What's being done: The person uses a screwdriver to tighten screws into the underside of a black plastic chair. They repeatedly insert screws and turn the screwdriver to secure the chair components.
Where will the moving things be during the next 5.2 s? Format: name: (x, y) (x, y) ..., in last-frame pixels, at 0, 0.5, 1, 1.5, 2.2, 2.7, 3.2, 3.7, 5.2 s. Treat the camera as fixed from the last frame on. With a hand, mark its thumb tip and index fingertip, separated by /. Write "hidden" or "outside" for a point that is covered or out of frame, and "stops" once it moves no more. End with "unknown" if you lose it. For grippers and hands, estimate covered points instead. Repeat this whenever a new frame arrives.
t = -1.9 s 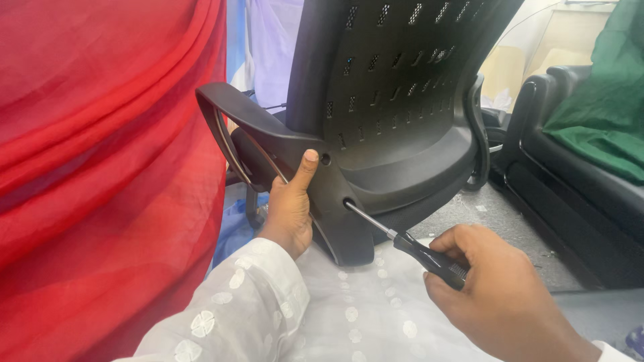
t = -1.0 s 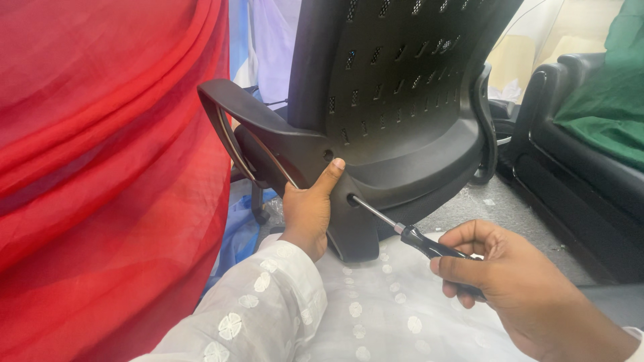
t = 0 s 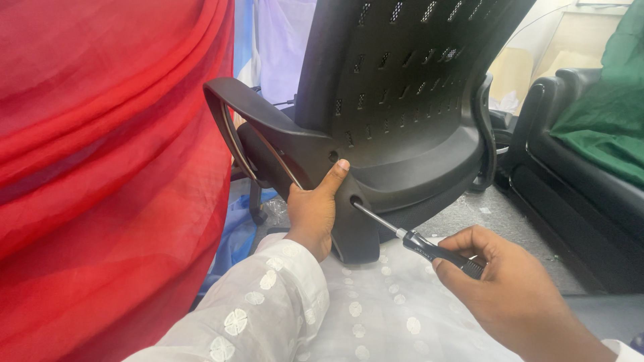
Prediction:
left hand: (343, 164)/(313, 177) (344, 164)/(310, 180) (344, 164)/(306, 182) (345, 163)/(308, 182) (353, 174)/(315, 186) (363, 192)/(321, 196) (357, 191)/(321, 193) (354, 200)/(324, 197) (352, 206)/(330, 196)
right hand: (441, 274)/(449, 262) (441, 268)/(441, 261) (447, 264)/(449, 259) (427, 270)/(437, 248) (439, 254)/(431, 259) (427, 263)/(425, 246) (420, 272)/(422, 268) (425, 265)/(423, 262) (430, 248)/(421, 257)

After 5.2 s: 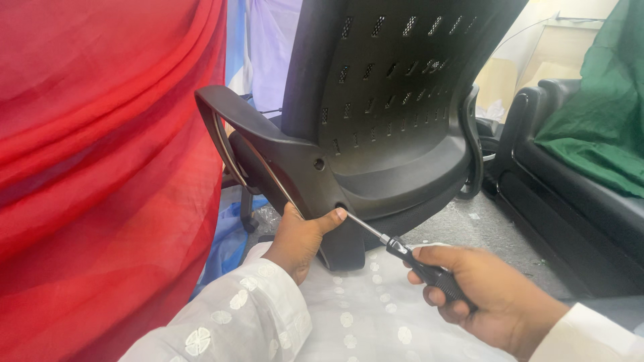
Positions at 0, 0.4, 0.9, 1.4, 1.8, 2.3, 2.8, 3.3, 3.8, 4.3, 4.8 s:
black-handled screwdriver: (406, 254) (402, 252) (405, 251) (398, 237) (402, 251) (390, 251) (396, 250) (393, 242) (389, 242) (398, 244) (390, 236)
left hand: (342, 211)/(321, 202) (342, 211)/(323, 200) (340, 213)/(321, 203) (339, 212)/(326, 203) (334, 210)/(321, 198) (334, 209)/(318, 197) (333, 208)/(311, 196) (338, 224)/(321, 198) (341, 222)/(318, 199) (340, 220)/(318, 199) (346, 226)/(318, 203)
right hand: (419, 253)/(411, 262) (423, 283)/(427, 268) (421, 249)/(410, 263) (414, 254)/(416, 244) (414, 244)/(409, 253) (414, 279)/(414, 268) (407, 247)/(402, 254) (428, 276)/(424, 262) (402, 256)/(400, 255) (409, 245)/(407, 250) (406, 253)/(405, 247)

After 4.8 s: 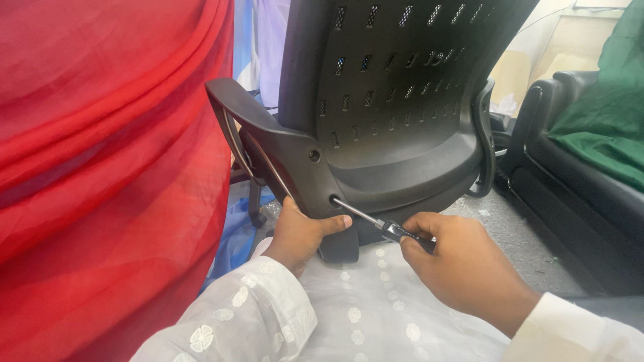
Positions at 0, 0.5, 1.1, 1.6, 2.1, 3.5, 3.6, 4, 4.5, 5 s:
black-handled screwdriver: (391, 230) (394, 246) (472, 275) (455, 275) (448, 247) (614, 355) (614, 359) outside outside outside
black plastic office chair: (376, 120) (375, 119) (370, 120) (384, 168) stops
left hand: (347, 221)/(321, 198) (344, 217)/(318, 194) (317, 211)/(263, 174) (319, 200)/(306, 195) (471, 253)/(471, 261) outside outside outside outside outside
right hand: (406, 247)/(407, 242) (403, 239)/(392, 253) (488, 276)/(473, 289) (471, 305)/(461, 288) (456, 320)/(447, 262) outside/(643, 349) outside/(643, 350) outside outside outside

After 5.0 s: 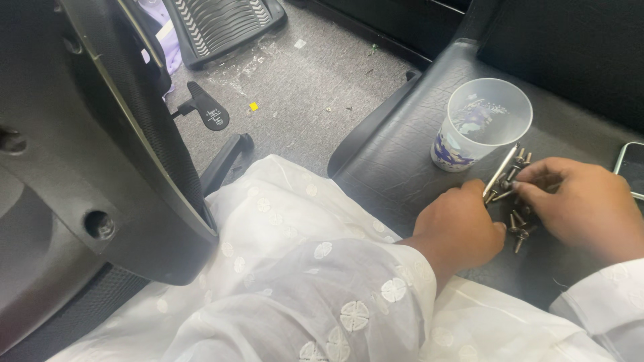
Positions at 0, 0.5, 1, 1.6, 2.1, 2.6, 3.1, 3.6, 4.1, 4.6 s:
black-handled screwdriver: (482, 199) (493, 211) (491, 210) (493, 210) (503, 213) (524, 206) (264, 223) (194, 200) (181, 212) (169, 211)
small metal screw: hidden hidden hidden hidden (579, 155) (476, 163) (309, 175) (213, 193) (174, 176) (153, 164)
left hand: (498, 230)/(477, 205) (500, 246)/(479, 215) (514, 259)/(477, 213) (499, 246)/(482, 215) (519, 246)/(489, 222) (557, 250)/(526, 241) (302, 233)/(299, 221) (218, 216)/(189, 157) (211, 226)/(148, 148) (199, 217)/(118, 147)
right hand: (526, 196)/(531, 185) (540, 226)/(561, 198) (535, 247)/(579, 210) (524, 217)/(536, 196) (570, 159)/(588, 143) unknown

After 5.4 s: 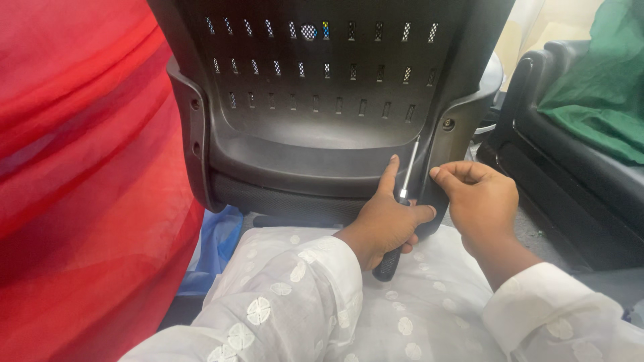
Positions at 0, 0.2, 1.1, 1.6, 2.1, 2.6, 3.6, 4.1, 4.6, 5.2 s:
black-handled screwdriver: (401, 204) (398, 202) (399, 200) (412, 195) (475, 244) (466, 253) (459, 239) (458, 239) (459, 227) (452, 233)
black plastic office chair: (327, 105) (327, 105) (327, 105) (327, 105) (327, 105) (318, 104) stops
left hand: (433, 215)/(389, 157) (429, 214)/(385, 157) (429, 210)/(383, 155) (442, 196)/(397, 161) (476, 187)/(434, 198) (437, 188)/(421, 193) (430, 186)/(424, 201) (447, 179)/(414, 196) (437, 178)/(417, 197) (440, 177)/(422, 205)
right hand: (438, 173)/(441, 173) (435, 175)/(436, 170) (433, 163)/(437, 167) (454, 192)/(446, 194) (474, 269)/(471, 255) (472, 269)/(473, 262) (476, 241)/(451, 245) (465, 238)/(443, 244) (466, 224)/(441, 230) (454, 218)/(430, 229)

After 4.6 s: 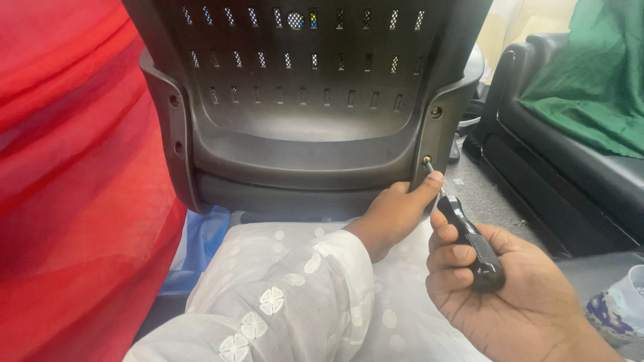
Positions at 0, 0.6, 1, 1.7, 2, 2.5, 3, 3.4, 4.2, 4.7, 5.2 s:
black-handled screwdriver: (460, 223) (453, 230) (442, 228) (403, 208) (402, 209) (355, 251) (349, 250) (359, 238) (353, 242) (349, 233) (358, 239)
left hand: (437, 174)/(415, 193) (439, 173)/(420, 201) (429, 170)/(429, 209) (394, 212)/(404, 229) (401, 231)/(394, 216) (366, 277)/(357, 255) (330, 255)/(336, 250) (351, 268)/(347, 232) (353, 267)/(351, 244) (328, 263)/(332, 232) (345, 253)/(356, 238)
right hand: (467, 220)/(442, 226) (455, 214)/(430, 226) (443, 224)/(418, 223) (468, 155)/(458, 159) (464, 119)/(441, 135) (439, 149)/(411, 162) (440, 153)/(412, 165) (436, 153)/(410, 169) (419, 160)/(403, 166) stops

